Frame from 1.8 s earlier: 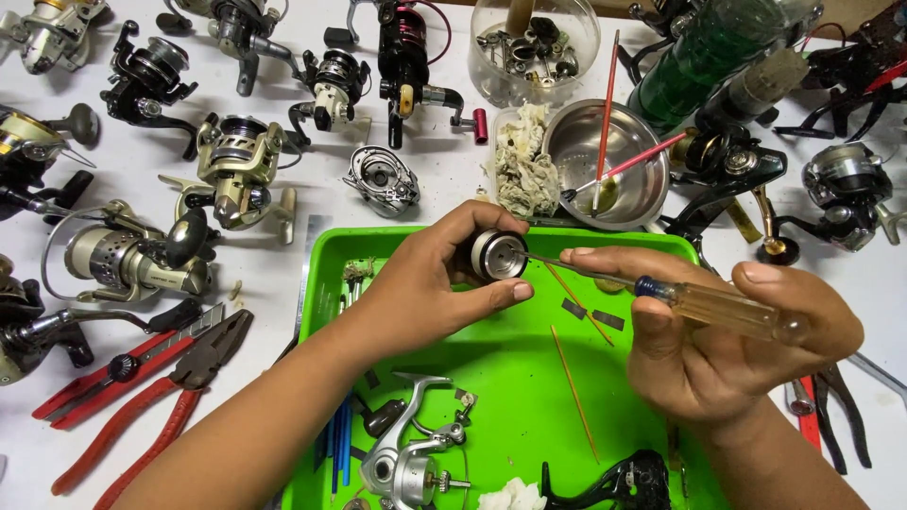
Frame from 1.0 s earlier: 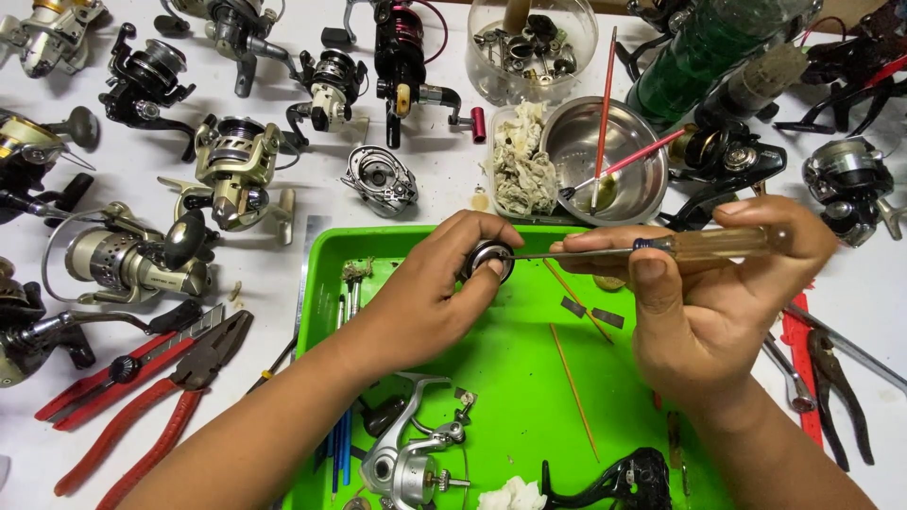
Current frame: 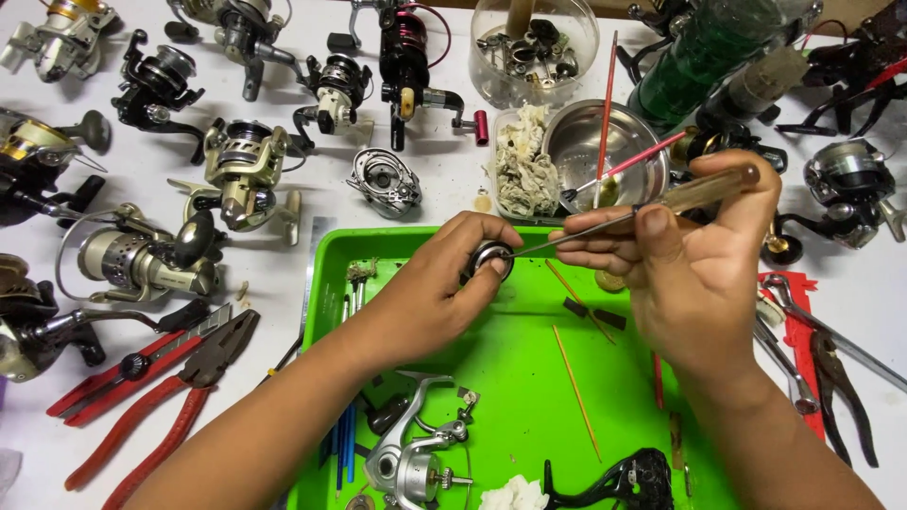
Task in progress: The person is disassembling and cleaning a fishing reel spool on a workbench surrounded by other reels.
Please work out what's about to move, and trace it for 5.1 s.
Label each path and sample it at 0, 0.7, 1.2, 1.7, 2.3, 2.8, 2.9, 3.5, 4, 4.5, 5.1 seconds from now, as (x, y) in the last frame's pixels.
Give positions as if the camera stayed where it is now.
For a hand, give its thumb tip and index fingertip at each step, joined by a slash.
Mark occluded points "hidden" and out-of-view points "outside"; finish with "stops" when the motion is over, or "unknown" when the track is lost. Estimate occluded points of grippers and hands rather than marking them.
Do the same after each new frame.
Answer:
round metal reel spool: (490, 261) (492, 264) (492, 267) (497, 272) (496, 276) (500, 282) (501, 282) (494, 276) (493, 276) (498, 283) (498, 283)
screwdriver with clear amber handle: (645, 214) (649, 209) (654, 213) (652, 257) (661, 228) (668, 217) (670, 218) (676, 221) (675, 214) (673, 231) (649, 306)
left hand: (500, 262)/(517, 246) (499, 266)/(525, 251) (502, 266)/(527, 251) (496, 273)/(527, 259) (492, 280)/(527, 261) (506, 277)/(532, 263) (507, 277)/(533, 263) (516, 278)/(531, 260) (528, 299)/(531, 266) (526, 321)/(533, 264) (526, 311)/(531, 264)
right hand: (649, 209)/(689, 180) (665, 200)/(694, 168) (669, 205)/(699, 184) (605, 261)/(640, 241) (589, 251)/(617, 240) (601, 244)/(627, 230) (601, 245)/(629, 231) (612, 247)/(636, 231) (614, 241)/(637, 222) (605, 257)/(627, 235) (576, 297)/(605, 282)

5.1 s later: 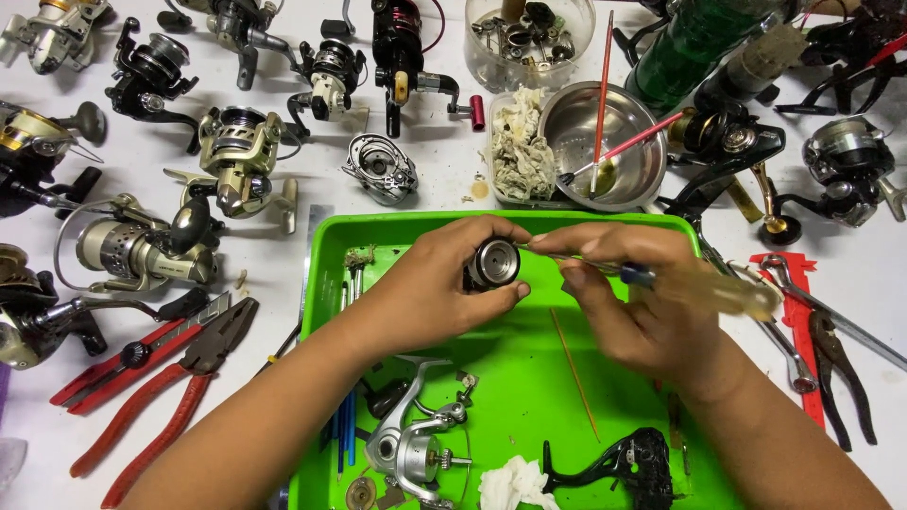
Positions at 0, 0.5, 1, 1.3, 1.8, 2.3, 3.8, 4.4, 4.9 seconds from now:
round metal reel spool: (493, 264) (488, 251) (486, 241) (488, 246) (493, 252) (495, 254) (469, 310) (486, 315) (486, 315)
screwdriver with clear amber handle: (641, 276) (708, 219) (655, 241) (735, 322) (826, 376) hidden (778, 351) stops
left hand: (521, 291)/(526, 244) (515, 276)/(520, 230) (505, 272)/(512, 215) (511, 284)/(508, 230) (517, 290)/(512, 239) (515, 291)/(513, 240) (460, 343)/(501, 293) (476, 349)/(526, 280) (477, 349)/(514, 235)
right hand: (570, 273)/(598, 257) (633, 234)/(659, 204) (660, 286)/(631, 262) (717, 351)/(690, 343) (855, 368)/(836, 337) (788, 333)/(775, 332) (578, 307)/(566, 292) (544, 338)/(564, 299) (487, 401)/(492, 313)

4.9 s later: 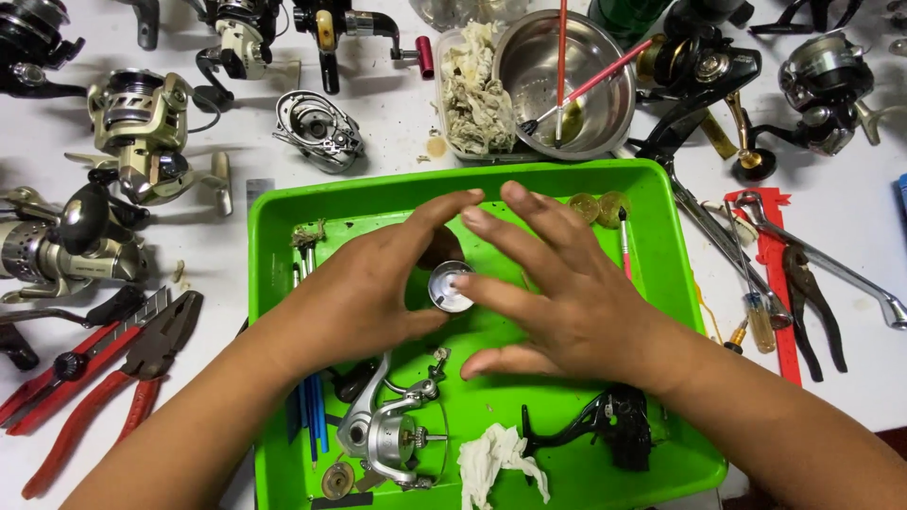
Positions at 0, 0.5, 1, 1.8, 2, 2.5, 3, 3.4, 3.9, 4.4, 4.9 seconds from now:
round metal reel spool: (451, 286) (444, 258) (420, 223) (428, 228) (434, 239) (434, 237) stops
screwdriver with clear amber handle: (751, 292) (751, 292) (751, 292) (751, 292) (751, 292) (754, 263) (788, 304) (590, 254) (559, 237) stops
left hand: (446, 323)/(474, 195) (457, 307)/(467, 185) (409, 223)/(435, 183) (421, 224)/(440, 182) (427, 237)/(447, 210) (427, 231)/(447, 210) (430, 233)/(457, 206) stops
right hand: (459, 377)/(456, 284) (467, 337)/(476, 245) (507, 277)/(535, 217) outside outside (752, 277)/(760, 254) (811, 259)/(796, 218) (560, 265)/(533, 245) (523, 245)/(495, 226) (519, 246)/(496, 227) (517, 249)/(493, 229)

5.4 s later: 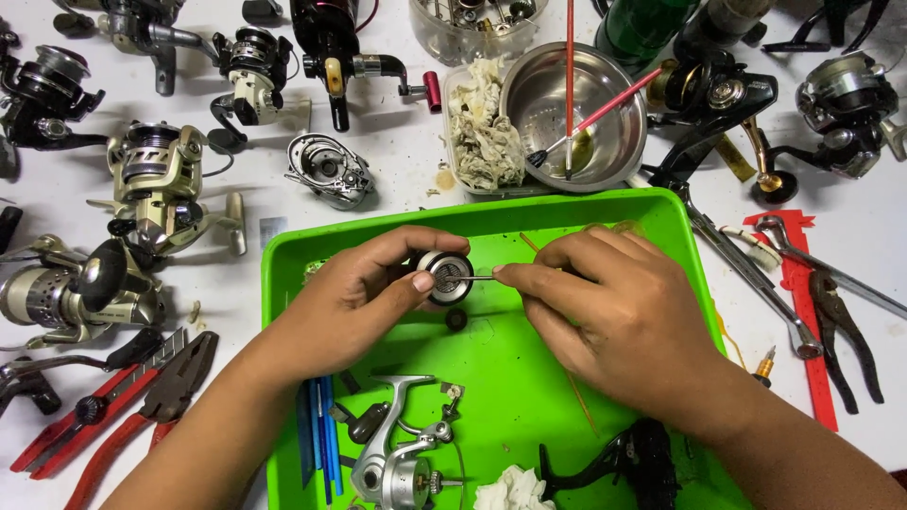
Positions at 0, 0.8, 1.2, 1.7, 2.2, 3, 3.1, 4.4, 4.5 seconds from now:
round metal reel spool: (445, 276) (403, 236) (409, 243) (404, 246) (382, 266) (462, 208) (469, 225) stops
screwdriver with clear amber handle: (567, 279) (554, 297) (545, 300) (588, 272) (874, 306) (757, 288) (744, 286) stops
long yellow wooden stick: (568, 374) (568, 374) (568, 374) (568, 374) (568, 374) (568, 374) (568, 374) (766, 16) (764, 1)
small silver metal washer: (449, 278) (456, 318) stops
left hand: (430, 277)/(460, 249) (399, 242)/(410, 199) (396, 238)/(418, 208) (383, 228)/(426, 225) (360, 215)/(413, 264) (447, 144)/(501, 211) (459, 173)/(501, 218) (481, 252)/(504, 172) (483, 250)/(504, 166)
right hand: (527, 284)/(500, 275) (526, 319)/(509, 303) (530, 301)/(504, 306) (569, 280)/(558, 265) (864, 274)/(855, 254) (756, 303)/(754, 267) (649, 367)/(636, 332) (729, 110)/(660, 102) (699, 97)/(655, 68)

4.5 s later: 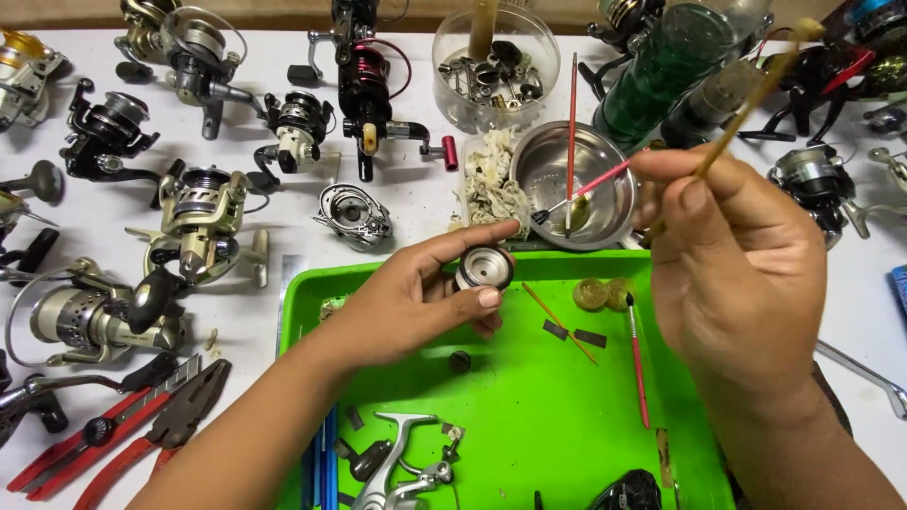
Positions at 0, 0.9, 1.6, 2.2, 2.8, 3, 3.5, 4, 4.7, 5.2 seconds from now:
round metal reel spool: (483, 271) (491, 214) (493, 222) (497, 233) stops
long yellow wooden stick: (730, 130) (648, 232) (601, 263) (601, 262) (595, 258) (592, 256) (604, 238) (605, 235) (609, 233) (601, 239)
left hand: (499, 299)/(518, 226) (508, 242)/(495, 193) (510, 247)/(492, 207) (511, 260)/(508, 216) (507, 255)/(517, 212) (504, 252)/(516, 209) (509, 259)/(514, 205) (505, 253)/(515, 205) (512, 262)/(513, 212) (515, 266)/(510, 208)
right hand: (684, 192)/(649, 164) (589, 227)/(572, 214) (545, 245)/(531, 227) (545, 244)/(533, 232) (545, 243)/(533, 233) (541, 240)/(531, 231) (547, 234)/(534, 222) (553, 231)/(537, 222) (556, 230)/(541, 224) (547, 238)/(534, 229)

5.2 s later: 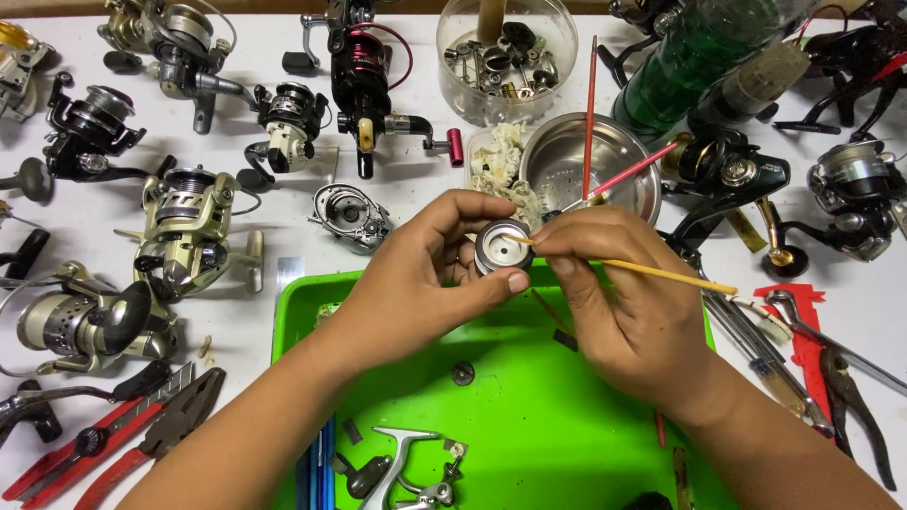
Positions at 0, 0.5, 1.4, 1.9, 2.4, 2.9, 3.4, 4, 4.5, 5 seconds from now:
long yellow wooden stick: (621, 264) (627, 268) (602, 278) (602, 281) (611, 283) (607, 280) (602, 282) (598, 287) (607, 283) (596, 293)
left hand: (522, 283)/(517, 217) (532, 299)/(526, 231) (517, 284)/(530, 212) (523, 292)/(518, 222) (515, 292)/(526, 215) (518, 298)/(522, 226) (518, 298)/(521, 228) (513, 293)/(529, 226) (521, 298)/(523, 226) (524, 301)/(531, 231)
right hand: (558, 258)/(542, 247) (560, 259)/(547, 248) (547, 267)/(532, 255) (546, 264)/(532, 253) (552, 260)/(539, 251) (553, 261)/(535, 249) (547, 261)/(533, 252) (543, 269)/(528, 257) (550, 266)/(534, 256) (537, 274)/(526, 265)

